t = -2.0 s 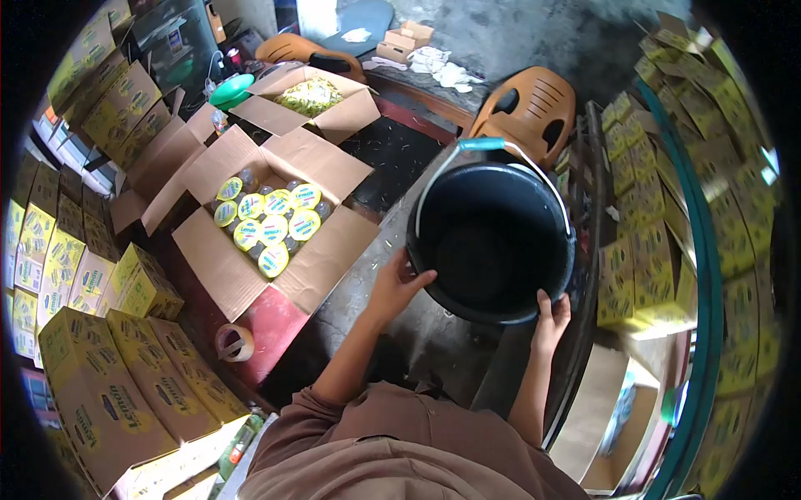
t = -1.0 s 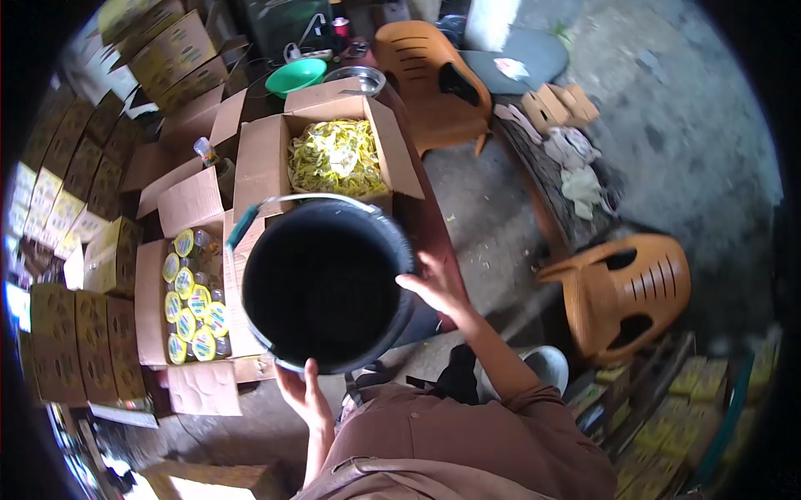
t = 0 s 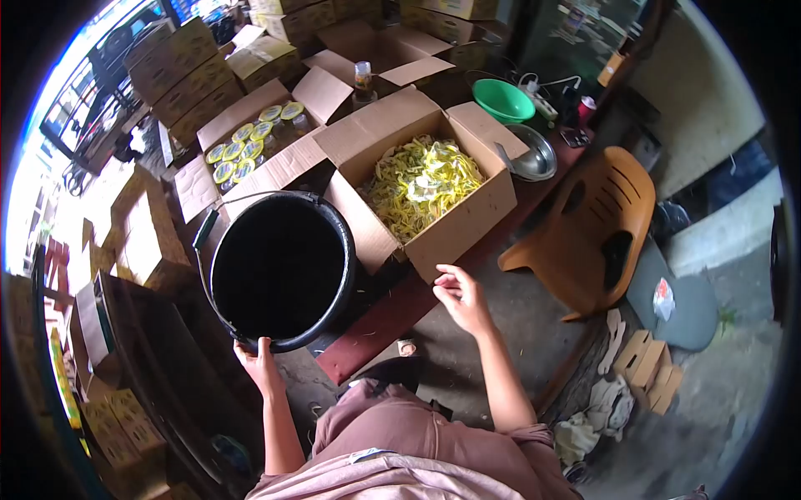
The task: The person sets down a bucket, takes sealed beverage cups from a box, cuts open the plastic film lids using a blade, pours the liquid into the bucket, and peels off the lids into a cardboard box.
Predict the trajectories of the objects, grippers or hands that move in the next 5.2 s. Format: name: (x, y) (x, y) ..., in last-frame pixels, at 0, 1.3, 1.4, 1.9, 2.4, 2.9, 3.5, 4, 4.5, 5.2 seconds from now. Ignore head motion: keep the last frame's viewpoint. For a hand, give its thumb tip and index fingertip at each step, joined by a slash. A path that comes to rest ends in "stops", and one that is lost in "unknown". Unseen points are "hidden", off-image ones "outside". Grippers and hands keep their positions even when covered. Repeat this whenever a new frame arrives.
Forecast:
clear lemon drink cup with yellow top: hidden hidden hidden (295, 131) (324, 102) (410, 187) (284, 254) stops
flat metal blade: (504, 157) (504, 157) (504, 157) (504, 157) (504, 157) (504, 157) (507, 156) (336, 181) (286, 235) (287, 241)
left hand: (263, 337)/(247, 329) (279, 293)/(254, 299) (279, 297)/(256, 303) (279, 299)/(264, 302) (290, 288)/(272, 291) (386, 179)/(380, 174) (294, 246)/(274, 243) (314, 243)/(272, 240) stops
right hand: (437, 288)/(439, 268) (311, 117)/(311, 111) (300, 122)/(302, 110) (293, 119)/(296, 104) (347, 89)/(346, 84) (467, 168)/(469, 151) (507, 165)/(512, 159) (360, 181)/(342, 168) (316, 229)/(291, 227) (320, 231)/(295, 235)

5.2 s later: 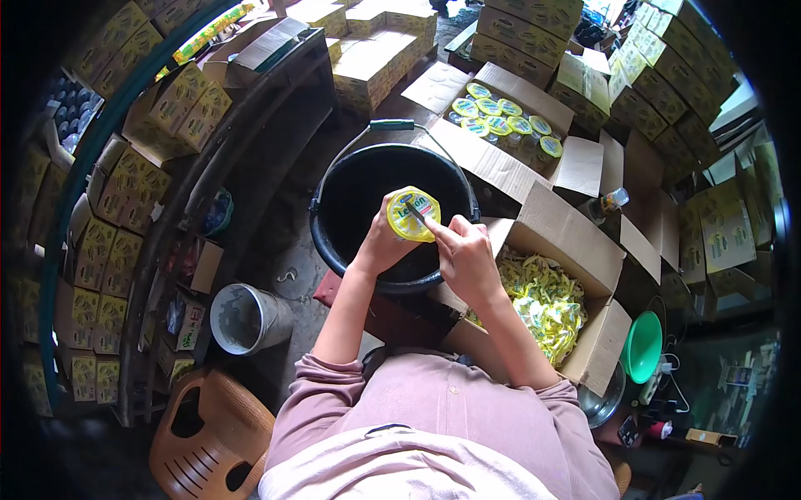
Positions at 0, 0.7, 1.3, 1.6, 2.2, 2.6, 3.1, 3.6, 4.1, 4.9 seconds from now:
clear lemon drink cup with yellow top: (411, 217) (407, 227) (412, 238) (412, 238) (414, 238) (396, 228) (368, 232) (367, 211) (376, 252) (385, 208)
flat metal blade: (419, 215) (448, 229) (428, 238) (428, 237) (441, 238) (499, 250) (511, 280) (514, 276) (519, 277) (562, 265)
left hand: (432, 233)/(410, 194) (428, 241)/(414, 200) (430, 257)/(423, 215) (429, 258)/(423, 215) (432, 254)/(426, 217) (405, 248)/(390, 207) (380, 254)/(388, 213) (384, 234)/(386, 206) (377, 269)/(377, 254) (393, 222)/(385, 188)
right hand: (442, 243)/(428, 220) (486, 252)/(465, 234) (455, 245)/(427, 238) (455, 244)/(424, 238) (477, 246)/(452, 241) (519, 269)/(513, 252) (518, 299)/(521, 283) (519, 298)/(525, 283) (523, 298)/(528, 284) (558, 293)/(559, 276)

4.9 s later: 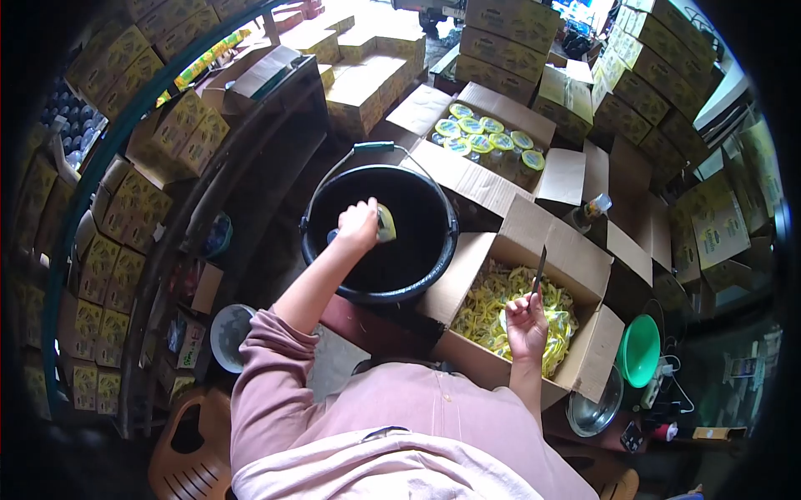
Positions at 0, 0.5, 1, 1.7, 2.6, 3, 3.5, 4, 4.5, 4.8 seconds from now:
clear lemon drink cup with yellow top: (369, 226) (373, 276) (372, 277) (390, 247) (385, 222) (384, 217) (382, 217) (385, 220) stops
flat metal blade: (539, 271) (541, 286) (519, 286) (505, 274) (408, 216) (407, 215) (395, 215) (396, 210) (399, 217) (409, 215)
left hand: (376, 239)/(368, 208) (373, 287)/(361, 276) (367, 289)/(360, 276) (388, 260)/(383, 239) (394, 242)/(373, 207) (392, 234)/(374, 201) (394, 235)/(375, 210) (396, 239)/(377, 216) (397, 245)/(388, 215) (398, 242)/(386, 212)
right hand: (536, 298)/(538, 282) (528, 304)/(536, 294) (512, 303)/(520, 287) (498, 290)/(507, 277) (437, 219)/(423, 212) (429, 221)/(418, 212) (421, 218)/(407, 210) (423, 218)/(402, 199) (425, 219)/(402, 203) (432, 220)/(411, 206)

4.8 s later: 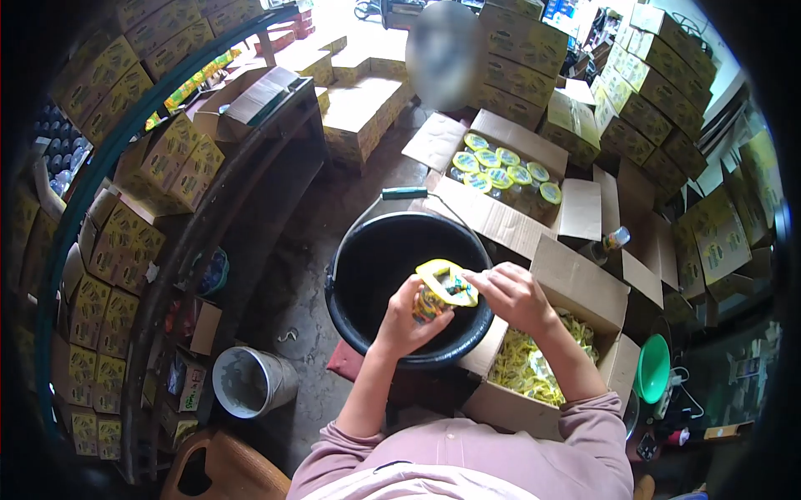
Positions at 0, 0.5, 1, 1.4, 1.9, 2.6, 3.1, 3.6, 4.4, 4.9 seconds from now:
clear lemon drink cup with yellow top: (439, 289) (439, 292) (439, 293) (440, 293) (441, 294) (440, 298) (435, 320) (446, 295) (545, 403) (614, 444)
flat metal blade: (464, 281) (470, 284) (463, 295) (462, 293) (459, 292) (451, 288) (447, 292) (456, 283) (580, 360) (637, 408)
left hand: (451, 310)/(437, 278) (448, 312)/(429, 277) (450, 309)/(427, 275) (450, 307)/(428, 275) (447, 312)/(429, 282) (453, 321)/(442, 280) (434, 349)/(452, 312) (457, 322)/(446, 274) (527, 425)/(551, 420) (596, 436)/(616, 461)
right hand: (487, 285)/(468, 273) (485, 291)/(474, 270) (489, 302)/(478, 270) (486, 299)/(472, 270) (479, 292)/(466, 264) (473, 284)/(461, 258) (462, 289)/(452, 262) (478, 280)/(462, 250) (575, 367)/(595, 351) (633, 404)/(659, 395)

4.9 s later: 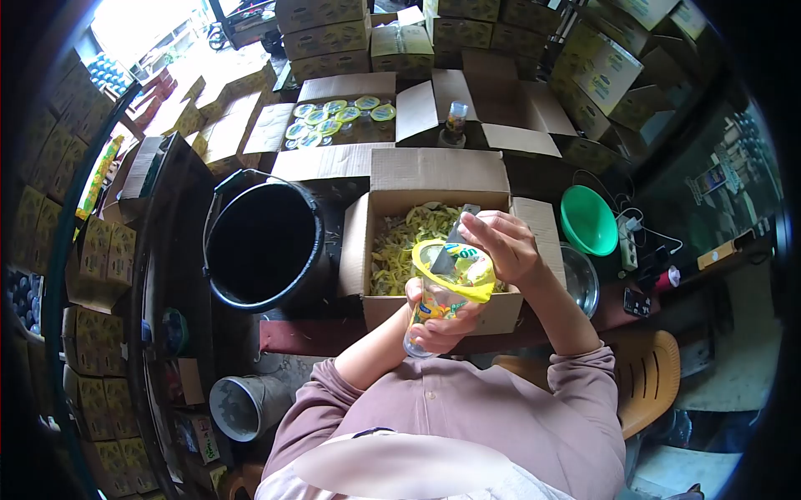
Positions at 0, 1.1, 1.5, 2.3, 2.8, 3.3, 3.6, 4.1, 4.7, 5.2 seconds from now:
clear lemon drink cup with yellow top: (442, 295) (471, 246) (474, 247) (475, 255) (467, 238) (467, 237) (451, 234) (437, 208) (441, 206) (431, 208)
flat metal blade: (454, 242) (488, 217) (490, 220) (489, 218) (505, 251) (487, 235) (472, 238) (509, 218) (493, 234) (510, 221)
left hand: (405, 292)/(460, 317) (481, 264)/(491, 252) (475, 265)/(490, 265) (453, 259)/(493, 277) (469, 260)/(471, 218) (455, 249)/(466, 212) (438, 248)/(450, 215) (446, 234)/(433, 188) (474, 226)/(444, 196) (448, 225)/(426, 199)
right hand: (463, 243)/(461, 212) (501, 214)/(492, 193) (504, 219)/(494, 197) (498, 228)/(491, 217) (526, 244)/(504, 206) (505, 240)/(506, 235) (489, 245)/(487, 242) (521, 225)/(517, 215) (498, 243)/(504, 212) (511, 240)/(519, 220)

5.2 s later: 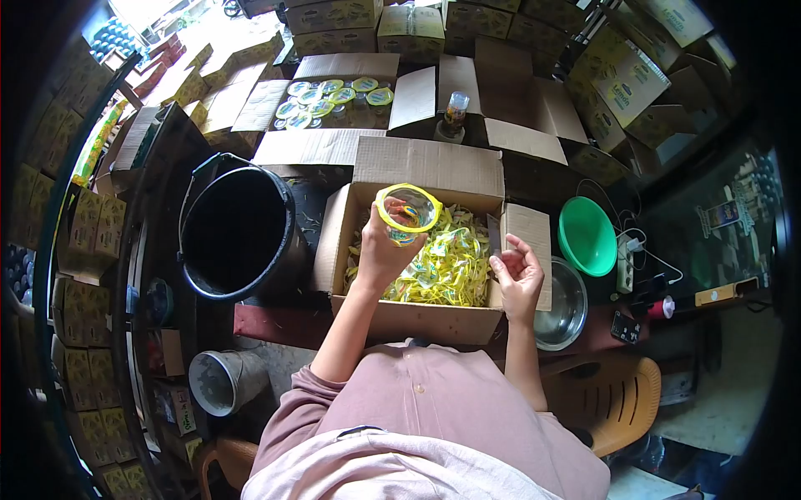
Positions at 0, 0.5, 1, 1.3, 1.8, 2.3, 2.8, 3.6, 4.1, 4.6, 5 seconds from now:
clear lemon drink cup with yellow top: (405, 215) (420, 220) (414, 226) (415, 226) (417, 234) (415, 233) (420, 239) (430, 244) (436, 255) stops
flat metal blade: (494, 237) (470, 219) (468, 222) (463, 221) (461, 215) (465, 213) (463, 211) (471, 216) (470, 217) (470, 229) (477, 220)
left hand: (422, 235)/(400, 205) (433, 249)/(404, 201) (437, 258)/(401, 205) (436, 258)/(403, 208) (432, 266)/(401, 216) (431, 263)/(421, 224) (430, 266)/(416, 223) (436, 278)/(421, 222) (437, 288)/(427, 226) (444, 297)/(431, 230) (445, 285)/(428, 228)
right hand: (492, 259)/(505, 237) (467, 241)/(474, 226) (461, 242)/(471, 230) (456, 245)/(466, 232) (456, 240)/(464, 225) (457, 238)/(467, 225) (459, 239)/(467, 224) (466, 241)/(473, 228) (468, 240)/(474, 224) (467, 253)/(474, 238) (471, 247)/(481, 231)

